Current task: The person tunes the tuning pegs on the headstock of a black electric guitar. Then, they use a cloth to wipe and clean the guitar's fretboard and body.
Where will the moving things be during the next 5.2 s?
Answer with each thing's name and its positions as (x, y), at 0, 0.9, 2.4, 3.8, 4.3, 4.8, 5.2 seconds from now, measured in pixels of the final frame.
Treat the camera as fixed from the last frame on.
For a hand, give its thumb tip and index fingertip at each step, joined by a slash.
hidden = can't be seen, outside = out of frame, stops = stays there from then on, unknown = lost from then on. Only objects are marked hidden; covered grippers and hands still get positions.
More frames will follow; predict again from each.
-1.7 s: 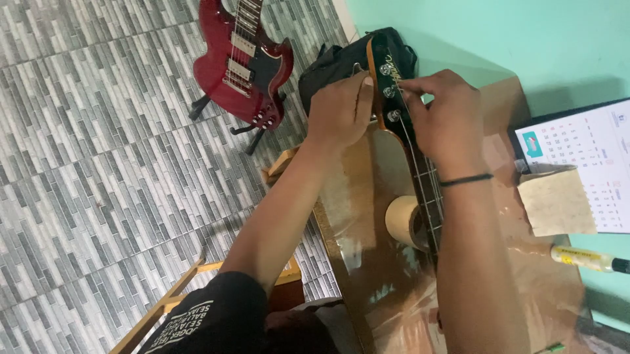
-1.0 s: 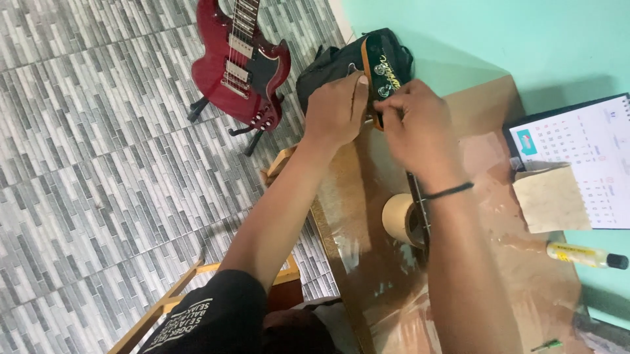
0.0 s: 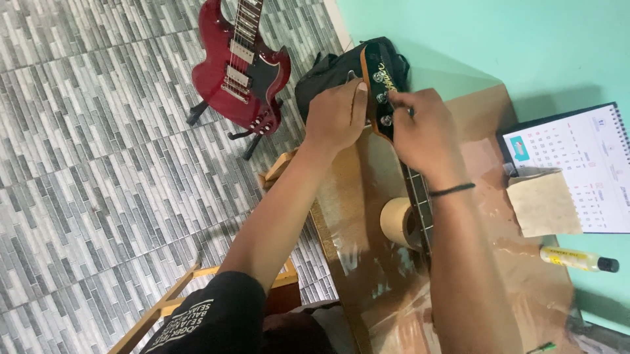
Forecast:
black electric bass guitar: (413, 192) (393, 119) (389, 130) stops
left hand: (363, 86)/(361, 108) (351, 114)/(361, 89) (342, 101)/(341, 100) (351, 111)/(354, 91) (350, 107)/(354, 91) (347, 111)/(351, 92) (351, 99)/(348, 92)
right hand: (405, 107)/(394, 96) (393, 138)/(395, 129) (383, 145)/(396, 128) stops

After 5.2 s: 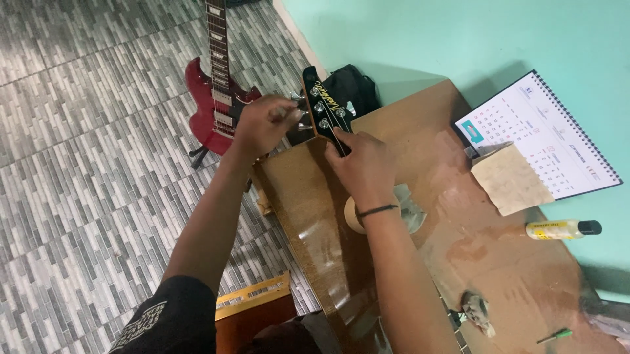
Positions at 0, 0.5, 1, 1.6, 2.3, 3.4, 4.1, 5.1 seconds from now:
black electric bass guitar: (335, 131) (335, 129) (335, 130) (335, 129) (339, 136) (371, 201) stops
left hand: (299, 111)/(297, 106) (301, 113)/(301, 103) (300, 119)/(298, 106) (297, 109)/(290, 118) (296, 114)/(290, 99) (300, 121)/(300, 108) (293, 109)/(298, 131) (298, 107)/(294, 130)
right hand: (329, 142)/(337, 129) (329, 142)/(338, 130) (330, 142)/(338, 127) (333, 141)/(338, 128) (330, 150)/(335, 128) (339, 157)/(338, 131) stops

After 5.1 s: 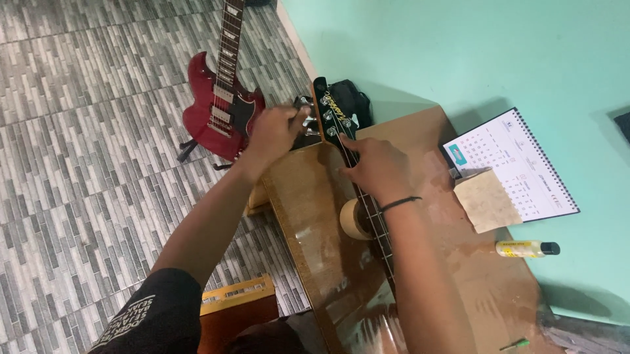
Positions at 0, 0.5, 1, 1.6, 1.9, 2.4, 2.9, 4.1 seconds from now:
black electric bass guitar: (368, 208) (367, 210) (368, 210) (368, 210) (375, 213) (368, 213) (367, 215) (344, 155)
left hand: (308, 113)/(301, 134) (308, 123)/(309, 113) (299, 115)/(297, 128) (303, 121)/(300, 109) (304, 120)/(307, 118) (303, 121)/(309, 113) (304, 124)/(305, 110) (306, 119)/(303, 125)
right hand: (346, 168)/(345, 137) (344, 166)/(344, 137) (345, 165)/(346, 137) (345, 167)/(342, 136) (343, 157)/(343, 136) (344, 152)/(340, 132) (339, 162)/(342, 136) (328, 181)/(344, 135)

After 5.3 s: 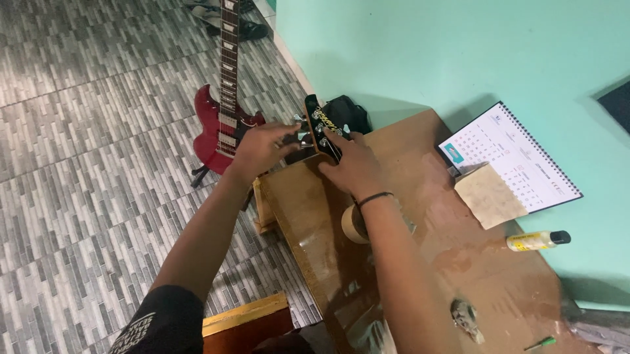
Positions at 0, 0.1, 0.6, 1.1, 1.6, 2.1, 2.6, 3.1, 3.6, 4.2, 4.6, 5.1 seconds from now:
left hand: (299, 142)/(302, 124) (297, 139)/(300, 128) (301, 136)/(298, 126) (301, 127)/(302, 142) (299, 137)/(303, 131) (302, 135)/(295, 135) (302, 130)/(301, 142) (309, 141)/(310, 150) (298, 137)/(298, 149) (293, 121)/(294, 143) (292, 113)/(293, 134) (300, 117)/(302, 131)
right hand: (322, 164)/(326, 131) (324, 169)/(328, 130) (331, 196)/(339, 149) (325, 184)/(332, 140) (328, 185)/(336, 145) (327, 189)/(337, 144) (325, 183)/(333, 140) (334, 195)/(337, 155) (331, 194)/(340, 149) (320, 178)/(330, 136) stops

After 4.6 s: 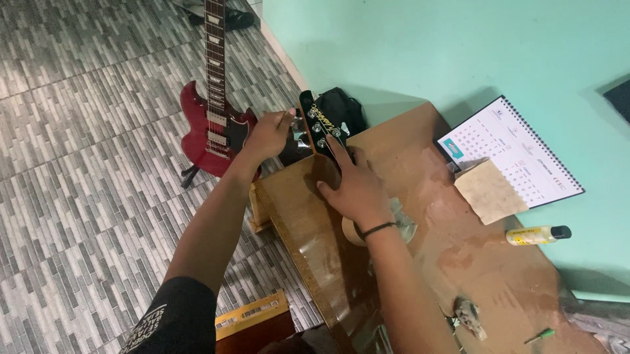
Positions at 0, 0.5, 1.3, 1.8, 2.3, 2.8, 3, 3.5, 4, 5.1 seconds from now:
black electric bass guitar: (330, 148) (330, 148) (407, 257) (407, 261) (410, 263) (347, 186) outside stops
left hand: (288, 111)/(289, 133) (297, 116)/(299, 130) (298, 130)/(300, 144) (300, 134)/(299, 163) (288, 112)/(288, 129) (304, 117)/(288, 108) (372, 184)/(371, 170) outside outside outside
right hand: (320, 183)/(330, 137) (320, 183)/(333, 136) (327, 182)/(337, 141) (328, 181)/(333, 145) (330, 181)/(334, 142) (349, 215)/(362, 166) (368, 264)/(388, 214) outside outside outside

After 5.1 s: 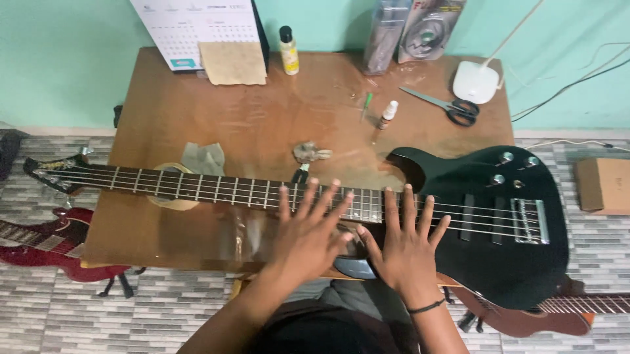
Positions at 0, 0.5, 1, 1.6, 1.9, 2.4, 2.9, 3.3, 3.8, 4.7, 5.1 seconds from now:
black electric bass guitar: (359, 205) (359, 205) (359, 205) (359, 205) (359, 205) (327, 197) (326, 202) (316, 205) stops
crumpled stained grey-brown cloth: (310, 152) (310, 152) (310, 152) (310, 152) (310, 152) (310, 152) (310, 152) (299, 149) (309, 153) (320, 163) (337, 184)
left hand: (353, 233)/(350, 195) (344, 239)/(351, 195) (309, 230)/(301, 185) (244, 230)/(223, 187) (219, 218)/(195, 181) (252, 192)/(258, 196) (213, 175)/(240, 172) (235, 190)/(258, 212) (274, 176)/(269, 161) (311, 164)/(318, 163) (325, 208)/(323, 166)
right hand: (360, 232)/(388, 190) (362, 220)/(377, 194) (357, 217)/(377, 185) (255, 235)/(260, 186) (276, 229)/(271, 184) (350, 227)/(347, 183) (332, 222)/(341, 187) (293, 163)/(299, 142) (310, 145)/(309, 133) (368, 124)/(366, 127) (330, 190)/(348, 186)

